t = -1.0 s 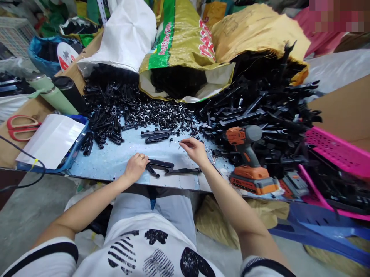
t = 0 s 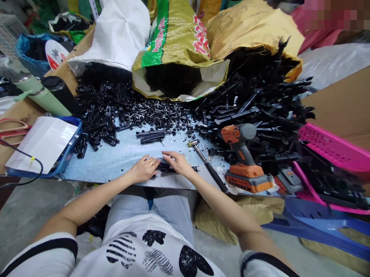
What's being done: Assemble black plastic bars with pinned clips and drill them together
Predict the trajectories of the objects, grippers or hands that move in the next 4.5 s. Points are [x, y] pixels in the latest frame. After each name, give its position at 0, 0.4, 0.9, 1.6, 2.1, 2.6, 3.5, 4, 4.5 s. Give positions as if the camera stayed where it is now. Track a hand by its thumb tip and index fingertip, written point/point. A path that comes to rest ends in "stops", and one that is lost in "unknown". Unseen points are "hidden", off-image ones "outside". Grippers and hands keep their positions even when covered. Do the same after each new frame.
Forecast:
black plastic channel bar: [162, 164] [160, 162] [176, 220] [147, 140] stops
black forked plastic bar: [177, 169] [174, 169] [191, 229] hidden hidden hidden hidden hidden hidden
black plastic channel bar: hidden hidden hidden hidden hidden [165, 161] [161, 158] [158, 164] [156, 163]
short black plastic clip: hidden hidden hidden hidden hidden hidden [156, 156] [152, 168] [149, 177]
left hand: [158, 172]/[161, 162] [160, 171]/[159, 160] [159, 224]/[176, 208] [151, 142]/[151, 132] [114, 122]/[112, 122] [144, 164]/[146, 164] [154, 160]/[157, 150] [152, 167]/[156, 155] [154, 165]/[158, 157]
right hand: [164, 155]/[161, 152] [173, 173]/[180, 166] [191, 207]/[168, 196] [160, 102]/[159, 98] unknown

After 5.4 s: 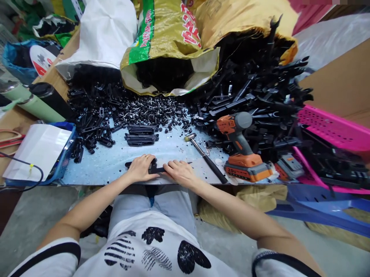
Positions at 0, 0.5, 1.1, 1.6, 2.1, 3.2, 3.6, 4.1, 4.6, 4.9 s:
black plastic channel bar: [140, 165] [142, 164] [155, 159] [152, 158] [154, 158] [155, 159] [156, 157] [150, 161] [151, 163] [149, 165]
black forked plastic bar: [165, 168] [164, 166] [176, 164] [176, 164] [176, 164] [176, 163] [174, 161] [167, 164] [172, 160] [168, 167]
left hand: [160, 176]/[156, 160] [162, 173]/[157, 162] [157, 140]/[158, 138] [137, 155]/[135, 157] [146, 160]/[146, 152] [166, 168]/[163, 157] [162, 166]/[159, 156] [150, 157]/[142, 160] [152, 157]/[143, 162] [150, 160]/[142, 163]
right hand: [164, 172]/[166, 168] [166, 169]/[169, 166] [172, 129]/[170, 128] [171, 138]/[171, 136] [167, 157]/[164, 156] [168, 167]/[164, 157] [171, 167]/[175, 158] [162, 165]/[173, 161] [157, 169]/[157, 158] [160, 174]/[168, 163]

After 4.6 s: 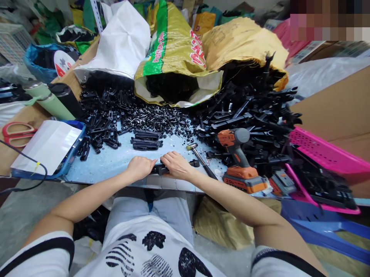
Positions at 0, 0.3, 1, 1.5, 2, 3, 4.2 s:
black plastic channel bar: [155, 167] [154, 169] [155, 169] [150, 150] [143, 155] stops
black plastic channel bar: hidden hidden hidden hidden [179, 111] [163, 169] [155, 171]
short black plastic clip: hidden hidden hidden hidden [119, 120] [155, 159] hidden
left hand: [157, 161]/[147, 166] [156, 164]/[146, 167] [158, 180]/[161, 164] [143, 141]/[143, 133] [122, 130]/[124, 131] [153, 164]/[155, 154] [151, 171]/[158, 166]
right hand: [160, 174]/[161, 163] [164, 178]/[171, 169] [157, 145]/[155, 140] [183, 88]/[187, 86] [184, 120]/[185, 120] [162, 160]/[158, 150] [197, 123]/[197, 123]

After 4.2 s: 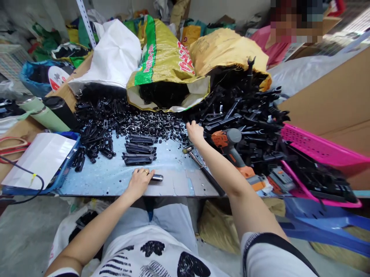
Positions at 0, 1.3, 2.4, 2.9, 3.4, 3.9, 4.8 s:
black plastic channel bar: [152, 176] [150, 179] [155, 174] [143, 176] [143, 177] [145, 176] [146, 173]
black forked plastic bar: hidden [155, 174] [175, 172] [166, 181] [164, 181] [167, 176] [174, 173]
left hand: [148, 177]/[155, 171] [146, 163]/[142, 162] [155, 176]/[156, 173] [162, 188]/[159, 172] [160, 188]/[158, 171] [162, 182]/[159, 170] [157, 175]/[157, 169]
right hand: [190, 125]/[190, 125] [220, 145]/[221, 143] [177, 178]/[176, 172] [167, 185]/[169, 181] [166, 184]/[170, 180] [168, 179]/[170, 174] [163, 172]/[161, 172]

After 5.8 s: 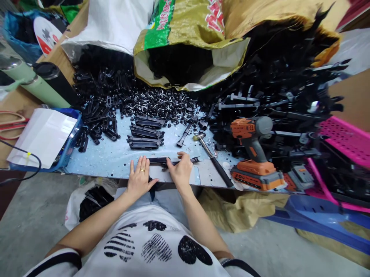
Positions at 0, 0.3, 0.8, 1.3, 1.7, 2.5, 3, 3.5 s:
black plastic channel bar: [158, 161] [156, 161] [156, 161] [155, 163] [154, 163] [159, 163] [156, 165] [151, 172]
short black plastic clip: [151, 185] [151, 185] [151, 185] [145, 174] [144, 174] hidden hidden hidden
black forked plastic bar: [183, 162] [178, 164] [178, 164] [178, 164] [178, 164] [177, 165] [179, 164] [171, 174]
left hand: [157, 178]/[150, 160] [169, 135]/[172, 134] [147, 148]/[146, 146] [142, 161]/[142, 159] [144, 164]/[147, 158] [158, 178]/[160, 159] [158, 164]/[154, 160] [153, 168]/[143, 168]
right hand: [170, 158]/[177, 154] [186, 135]/[187, 132] [176, 137]/[174, 135] [174, 158]/[171, 162] [173, 160]/[169, 164] [173, 170]/[168, 160] [171, 171]/[178, 164] [168, 183]/[179, 174]

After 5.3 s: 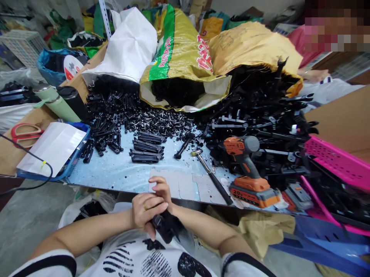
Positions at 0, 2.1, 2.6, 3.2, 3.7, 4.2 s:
black plastic channel bar: [164, 225] [143, 171] stops
black forked plastic bar: [183, 147] [183, 147] [183, 147] [183, 147] [186, 145] [178, 191]
black plastic channel bar: hidden [177, 192] [175, 193] [162, 183] [165, 186] [155, 180]
short black plastic clip: hidden [166, 181] [166, 187] [149, 190] [155, 212] [155, 205]
left hand: [155, 236]/[166, 208] [168, 189]/[163, 174] [166, 194]/[168, 180] [149, 183]/[147, 173] [163, 189]/[166, 180] [164, 186]/[169, 178]
right hand: [144, 199]/[144, 194] [175, 180]/[169, 169] [168, 200]/[167, 178] [177, 169]/[176, 159] [184, 147]/[193, 137] [179, 198]/[183, 193]

